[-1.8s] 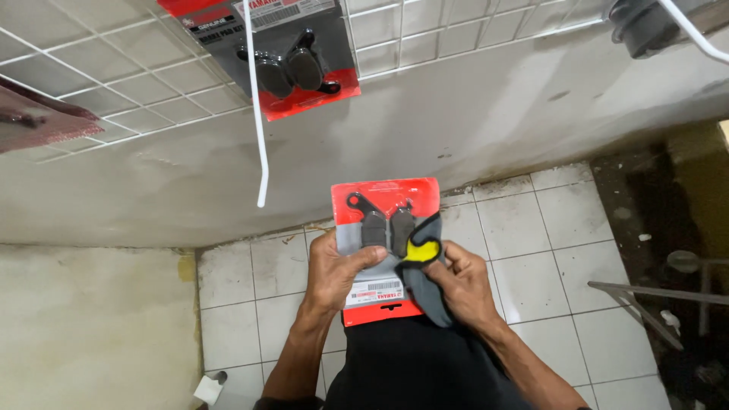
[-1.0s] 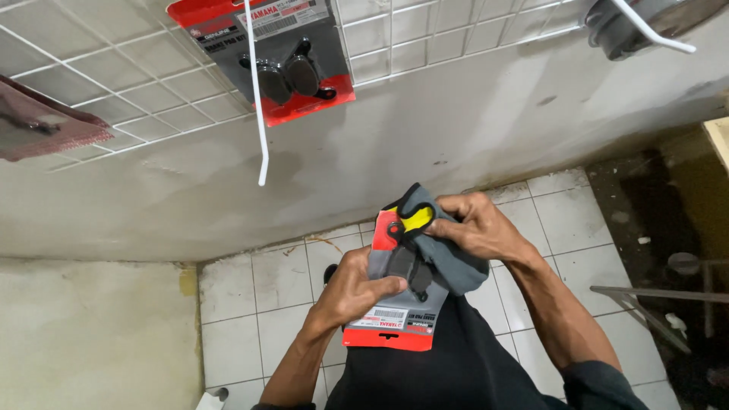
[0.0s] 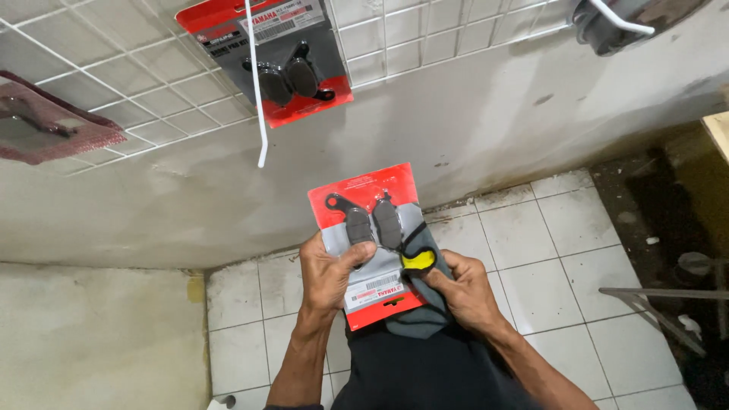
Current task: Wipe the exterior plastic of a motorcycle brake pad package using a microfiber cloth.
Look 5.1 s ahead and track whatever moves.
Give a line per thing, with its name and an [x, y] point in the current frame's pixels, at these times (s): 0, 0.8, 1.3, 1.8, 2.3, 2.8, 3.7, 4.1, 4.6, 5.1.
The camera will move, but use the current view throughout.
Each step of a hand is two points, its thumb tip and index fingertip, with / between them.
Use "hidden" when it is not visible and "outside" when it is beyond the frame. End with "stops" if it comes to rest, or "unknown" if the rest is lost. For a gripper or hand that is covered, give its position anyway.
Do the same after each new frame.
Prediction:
red and gray brake pad package: [372, 246] [389, 281] [391, 282] [390, 268] [393, 276] [372, 241] [347, 226] [346, 198] [345, 197] [348, 213]
gray and yellow microfiber cloth: [421, 277] [427, 229] [419, 248] [415, 232] [407, 221] [426, 222] [414, 258] [389, 276] [397, 271] [421, 245]
left hand: [374, 249]/[361, 240] [392, 286]/[381, 276] [396, 288]/[390, 283] [394, 276]/[389, 274] [404, 287]/[398, 282] [372, 249]/[359, 240] [350, 232]/[334, 224] [348, 209]/[322, 199] [343, 211]/[317, 203] [348, 222]/[323, 210]
right hand: [416, 265]/[420, 270] [421, 212]/[423, 213] [426, 266]/[420, 248] [426, 245]/[412, 232] [393, 215]/[413, 213] [409, 226]/[413, 215] [402, 254]/[406, 245] [379, 267]/[385, 258] [390, 255]/[399, 250] [416, 225]/[426, 218]

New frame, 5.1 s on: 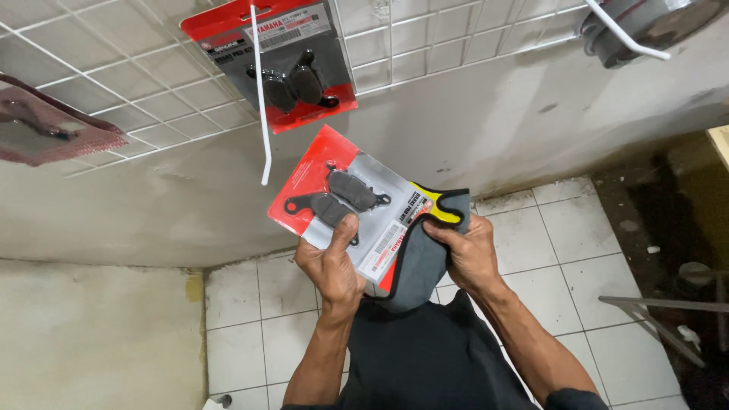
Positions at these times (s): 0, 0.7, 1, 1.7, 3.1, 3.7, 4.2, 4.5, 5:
red and gray brake pad package: [354, 211] [375, 219] [380, 221] [382, 219] [409, 247] [409, 255] [404, 251] [370, 225] [398, 253]
gray and yellow microfiber cloth: [426, 245] [422, 238] [425, 230] [427, 224] [442, 240] [439, 230] [443, 231] [439, 256] [448, 217]
left hand: [353, 220]/[329, 207] [384, 235]/[369, 221] [391, 234]/[375, 221] [392, 230]/[376, 217] [415, 254]/[404, 251] [411, 260]/[403, 263] [402, 258]/[394, 258] [374, 232]/[363, 229] [401, 257]/[392, 250]
right hand: [422, 224]/[432, 218] [397, 234]/[410, 213] [398, 234]/[420, 210] [395, 234]/[420, 209] [405, 210]/[430, 211] [412, 201]/[428, 198] [420, 191]/[437, 199] [416, 248]/[433, 254] [422, 175]/[437, 184]

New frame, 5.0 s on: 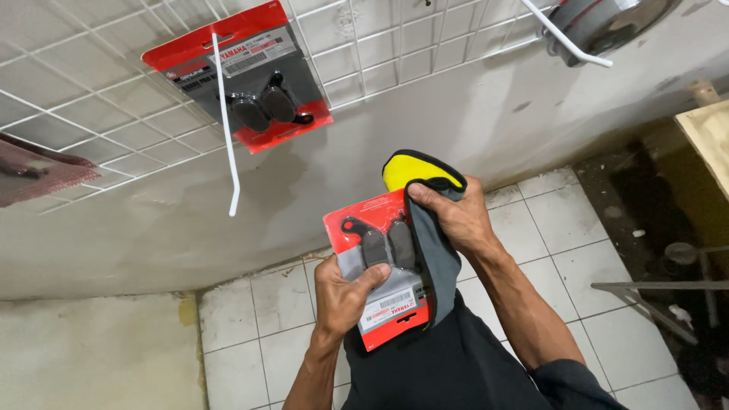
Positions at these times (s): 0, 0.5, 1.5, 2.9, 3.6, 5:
red and gray brake pad package: [385, 268] [362, 240] [364, 226] [387, 249] [388, 251] [382, 248]
gray and yellow microfiber cloth: [431, 228] [432, 264] [527, 238] [401, 242] [411, 234] [399, 241]
left hand: [389, 271]/[379, 265] [366, 245]/[354, 243] [349, 233]/[344, 217] [348, 237]/[374, 248] [341, 236]/[369, 256] [334, 236]/[362, 254]
right hand: [401, 188]/[417, 196] [398, 234]/[415, 240] [578, 236]/[542, 211] [378, 287]/[378, 227] [376, 289]/[381, 219] [377, 291]/[371, 233]

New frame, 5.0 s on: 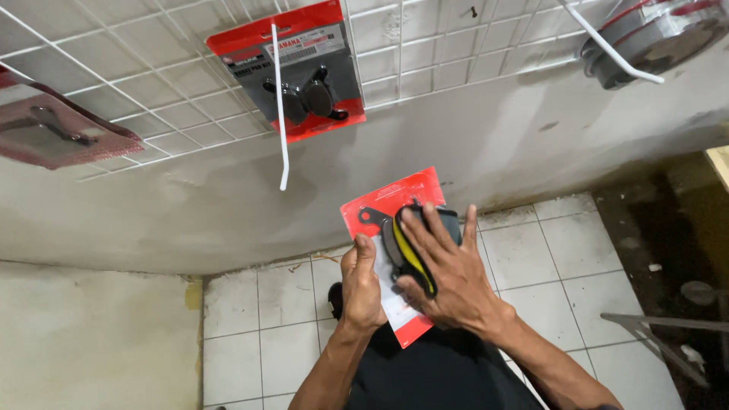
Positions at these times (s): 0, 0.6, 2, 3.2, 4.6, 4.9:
red and gray brake pad package: [401, 251] [405, 249] [406, 257] [404, 257] [381, 243] [400, 248]
gray and yellow microfiber cloth: [420, 245] [419, 253] [430, 248] [411, 265] [474, 273] [438, 263]
left hand: [356, 234]/[380, 255] [360, 239]/[393, 243] [359, 239]/[386, 253] [357, 239]/[386, 251] [343, 241]/[369, 254] [371, 251]/[388, 277]
right hand: [393, 292]/[394, 234] [397, 288]/[408, 225] [400, 282]/[414, 222] [386, 309]/[384, 254] [485, 247]/[483, 251] [448, 246]/[434, 287]

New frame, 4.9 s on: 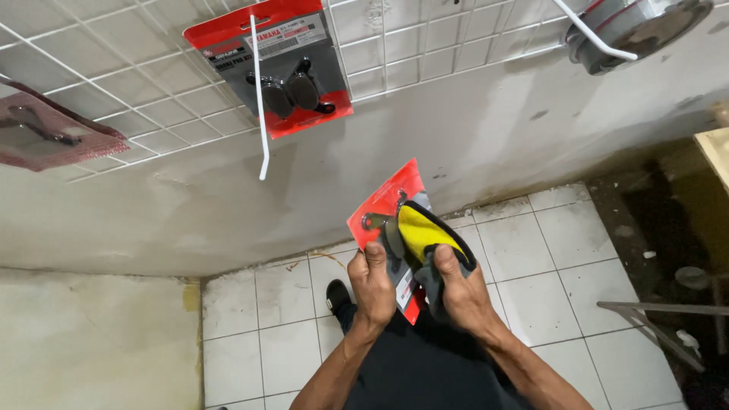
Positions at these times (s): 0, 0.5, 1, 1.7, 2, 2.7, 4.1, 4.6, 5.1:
red and gray brake pad package: [396, 239] [399, 238] [410, 240] [385, 226] [384, 224] [376, 227] [397, 263] [397, 265] [407, 281]
gray and yellow microfiber cloth: [434, 253] [433, 259] [433, 258] [432, 242] [417, 245] [419, 251] [443, 259] [445, 263] [442, 213]
left hand: [367, 241]/[384, 268] [363, 241]/[381, 263] [366, 232]/[396, 251] [326, 223]/[368, 206] [325, 223]/[363, 203] [316, 222]/[354, 202] [390, 263]/[383, 246] [392, 262]/[385, 249] [402, 285]/[400, 275]
right hand: [444, 236]/[429, 278] [436, 262]/[423, 262] [388, 292]/[382, 244] [399, 283]/[396, 240] [394, 282]/[390, 240] [398, 290]/[385, 254] [429, 239]/[435, 246] [428, 242]/[433, 246] [431, 213]/[441, 222]

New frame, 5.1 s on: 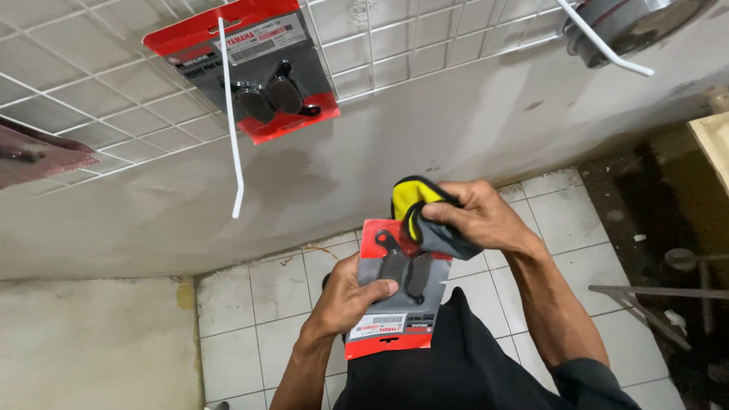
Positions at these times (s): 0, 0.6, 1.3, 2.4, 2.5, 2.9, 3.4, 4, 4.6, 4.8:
red and gray brake pad package: [399, 287] [399, 291] [364, 258] [344, 233] [346, 230] [342, 227] [338, 230] [366, 252] [369, 258] [392, 275]
gray and yellow microfiber cloth: [429, 216] [419, 240] [415, 257] [413, 273] [409, 276] [404, 272] [388, 302] [416, 263] [420, 264] [425, 238]
left hand: [394, 291]/[391, 281] [396, 296]/[395, 289] [356, 260]/[345, 247] [335, 240]/[316, 224] [337, 236]/[315, 222] [334, 236]/[307, 225] [327, 240]/[303, 232] [361, 259]/[342, 242] [365, 263]/[349, 249] [387, 278]/[374, 265]
right hand: [418, 216]/[429, 226] [414, 249]/[413, 242] [403, 257]/[410, 257] [398, 256]/[404, 254] [400, 252]/[405, 254] [396, 250]/[399, 254] [382, 278]/[389, 278] [401, 262]/[415, 251] [400, 258]/[415, 252] [403, 223]/[416, 225]

